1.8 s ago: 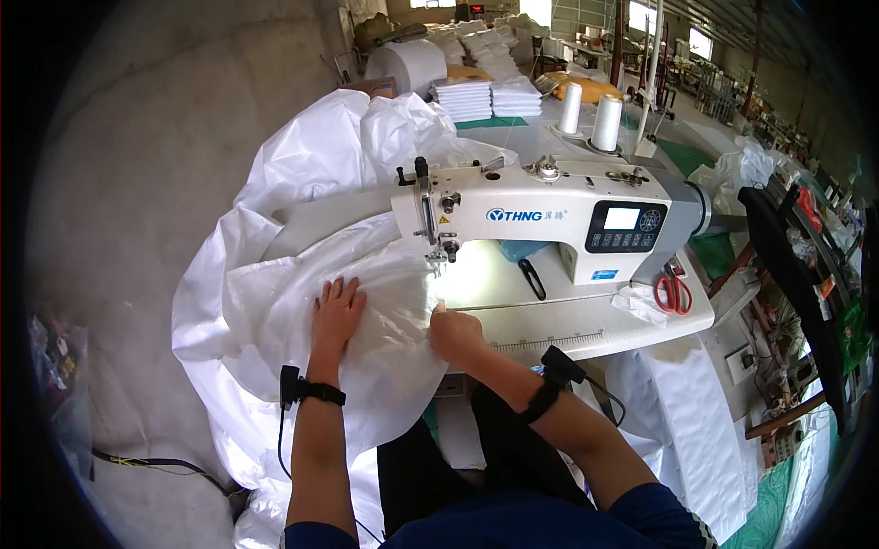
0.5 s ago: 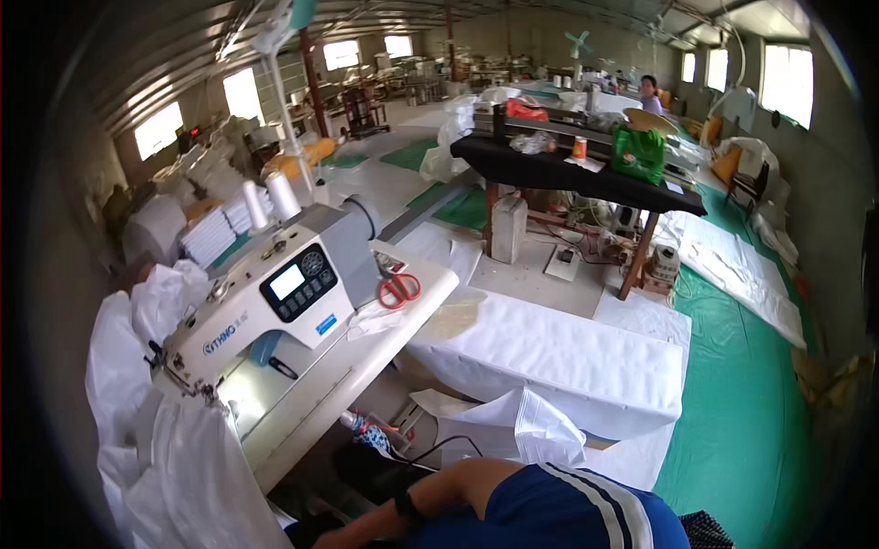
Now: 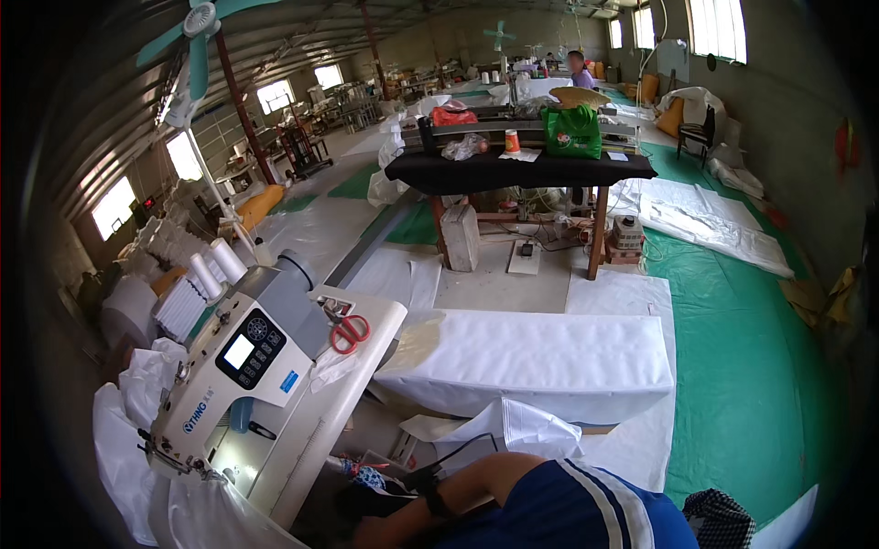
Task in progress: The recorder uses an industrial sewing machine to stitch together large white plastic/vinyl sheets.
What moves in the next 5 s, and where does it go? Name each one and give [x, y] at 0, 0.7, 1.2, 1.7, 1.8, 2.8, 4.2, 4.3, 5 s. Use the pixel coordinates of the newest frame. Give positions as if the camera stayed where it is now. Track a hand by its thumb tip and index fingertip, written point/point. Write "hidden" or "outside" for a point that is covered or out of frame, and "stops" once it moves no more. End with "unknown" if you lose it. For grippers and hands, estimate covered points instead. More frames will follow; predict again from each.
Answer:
large white woven bag with clear plastic liner: [206, 519] [206, 519] outside outside outside outside [223, 528] [222, 524] outside
right hand: outside [377, 538]/[358, 515] outside outside outside outside outside outside outside

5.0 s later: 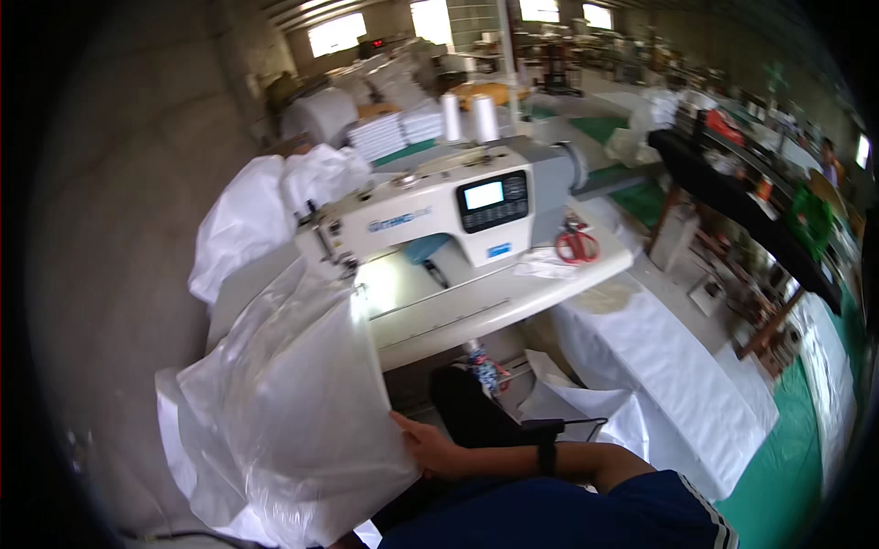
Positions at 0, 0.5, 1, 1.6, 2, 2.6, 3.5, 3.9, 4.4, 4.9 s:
large white woven bag with clear plastic liner: [288, 419] [270, 400] [259, 390] [287, 337] [305, 305] [305, 305] [305, 305] [257, 401] [252, 406] [259, 403]
left hand: [313, 448]/[307, 448] [313, 450]/[307, 447] [360, 444]/[351, 436] [271, 410]/[262, 400] [254, 368]/[248, 360] [400, 458]/[392, 451] [358, 455]/[356, 451] [286, 449]/[250, 435] [279, 420]/[275, 414] [280, 440]/[264, 428]
right hand: [408, 440]/[390, 411] [386, 402]/[378, 375] [365, 359]/[361, 341] [339, 349]/[335, 342] [335, 430]/[325, 423] [432, 428]/[432, 416] [432, 446]/[430, 434] [445, 442]/[445, 436] [431, 482]/[426, 477] [438, 483]/[433, 477]

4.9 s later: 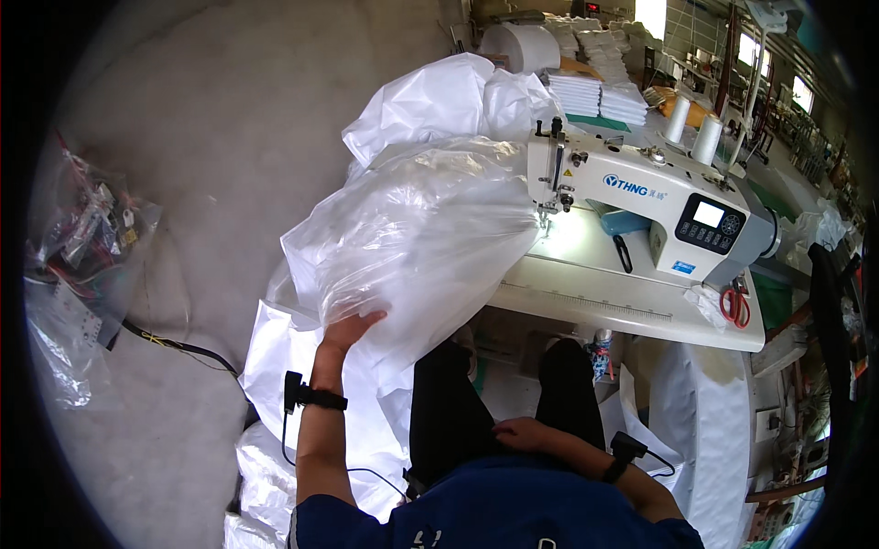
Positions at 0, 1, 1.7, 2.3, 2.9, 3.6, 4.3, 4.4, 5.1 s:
large white woven bag with clear plastic liner: [391, 274] [411, 309] [431, 299] [440, 290] [423, 267] [422, 253] [392, 250] [383, 254] [385, 246]
black thread snips: [622, 253] [622, 253] [622, 253] [622, 253] [622, 253] [622, 253] [613, 244] [611, 243] [513, 225]
left hand: [376, 317]/[365, 297] [487, 456]/[484, 455] [479, 361]/[473, 351] [521, 405]/[518, 401] [527, 319]/[529, 303] [525, 267]/[521, 253] [510, 230]/[513, 222] [507, 228]/[510, 221] [480, 226]/[481, 221]
right hand: [497, 438]/[493, 429] [496, 366]/[483, 360] [523, 363]/[511, 364] [516, 366]/[506, 368] [510, 351]/[497, 354] [525, 310]/[520, 314] [620, 264]/[622, 259] [618, 267]/[620, 261] [523, 245]/[525, 229]

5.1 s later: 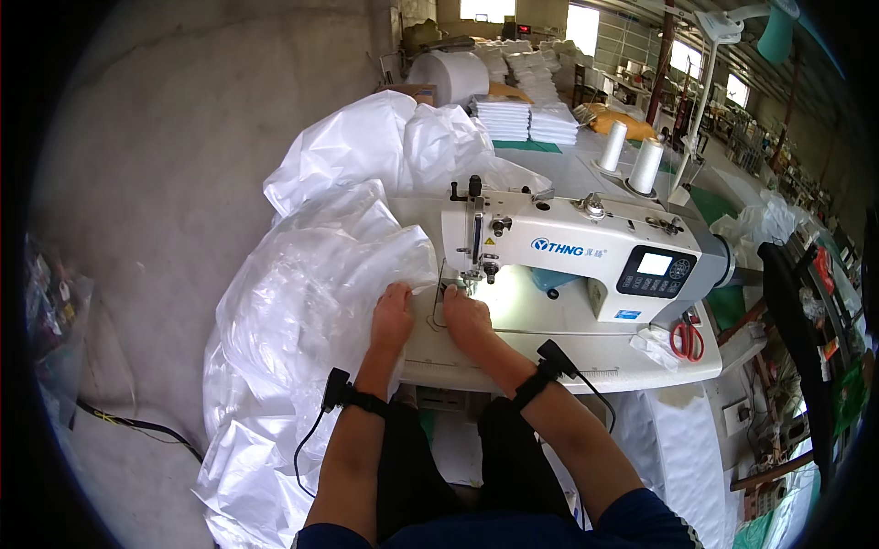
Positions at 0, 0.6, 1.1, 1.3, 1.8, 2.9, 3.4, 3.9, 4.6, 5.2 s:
large white woven bag with clear plastic liner: [309, 329] [289, 351] [294, 396] [246, 434] [211, 420] [264, 384] [287, 391] [131, 282] [272, 262] [271, 271]
black thread snips: [442, 290] [545, 302] [562, 305] stops
left hand: [407, 295]/[407, 290] [372, 346]/[373, 344] [430, 504]/[428, 494] [384, 486]/[378, 482] [205, 470]/[169, 465] [319, 526]/[310, 515] [115, 468]/[98, 436] [357, 361]/[377, 357] [260, 260]/[226, 251] [271, 380]/[265, 356]
right hand: [455, 309]/[456, 291] [537, 321]/[550, 307] [360, 420]/[356, 411] [278, 350]/[270, 344] [218, 229]/[218, 217] [262, 249]/[258, 220] [386, 502]/[370, 482] [433, 415]/[429, 399] [360, 498]/[341, 491] [349, 212]/[380, 209]

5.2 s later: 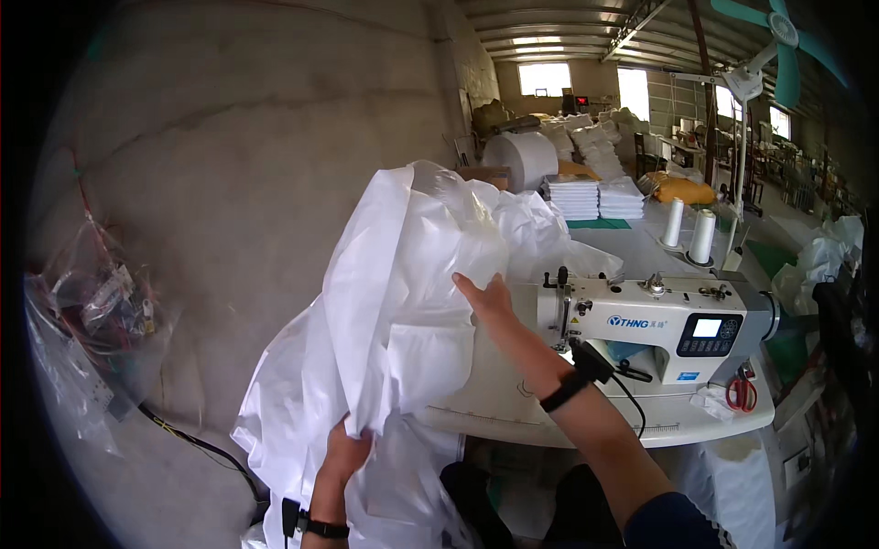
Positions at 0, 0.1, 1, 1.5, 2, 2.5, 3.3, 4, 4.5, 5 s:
large white woven bag with clear plastic liner: [385, 336] [379, 329] [461, 435] [438, 457] [364, 431] [386, 437] [394, 434] [393, 439] [373, 443] [385, 444]
left hand: [370, 427]/[367, 407] [368, 456]/[365, 428] [382, 414]/[387, 400] [310, 386]/[308, 383] [238, 361]/[240, 343] [451, 378]/[442, 363] [534, 388]/[528, 368] [524, 378]/[522, 365] [466, 329]/[470, 325] [525, 383]/[530, 371]
right hand: [457, 294]/[481, 292] [453, 275]/[476, 276] [550, 488]/[544, 473] [555, 522]/[549, 515] [493, 479]/[487, 473] [482, 517]/[473, 522] [486, 490]/[478, 483] [503, 462]/[499, 463] [465, 517]/[458, 518] [449, 483]/[443, 485]

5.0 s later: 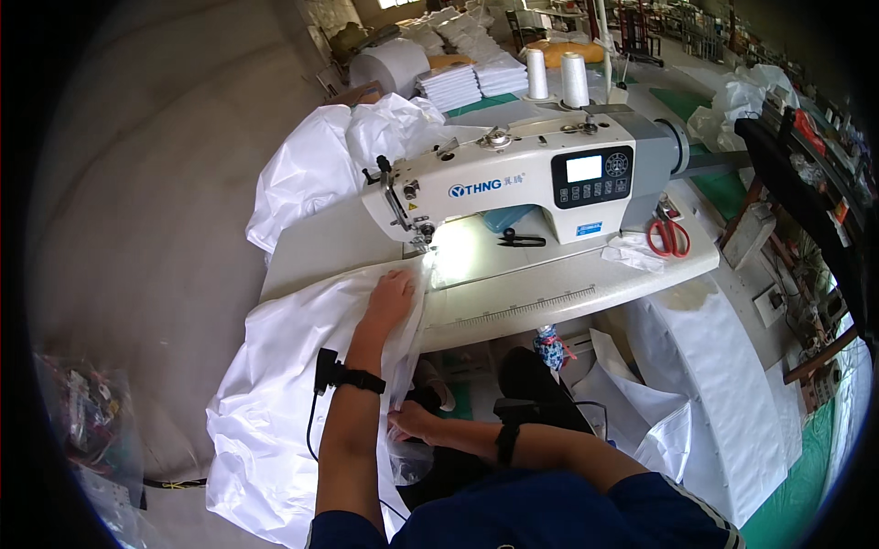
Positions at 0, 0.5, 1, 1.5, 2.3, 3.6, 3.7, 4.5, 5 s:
large white woven bag with clear plastic liner: [309, 398] [344, 348] [316, 362] [308, 374] [251, 439] [191, 493] [190, 464] [258, 440] [258, 440]
smaller white woven plastic sheet: [643, 412] [643, 412] [637, 408] [763, 363] [185, 255] [333, 388] [341, 385] [335, 342] [309, 321]
left hand: [417, 287]/[419, 273] [405, 289]/[404, 267] [391, 290]/[390, 269] [413, 288]/[394, 274] [207, 451]/[207, 431] [132, 480]/[129, 450] [132, 433]/[136, 403] [322, 297]/[318, 294] [307, 303]/[304, 296]
right hand: [386, 413]/[384, 417] [580, 385]/[589, 372] [640, 443]/[651, 436] unknown

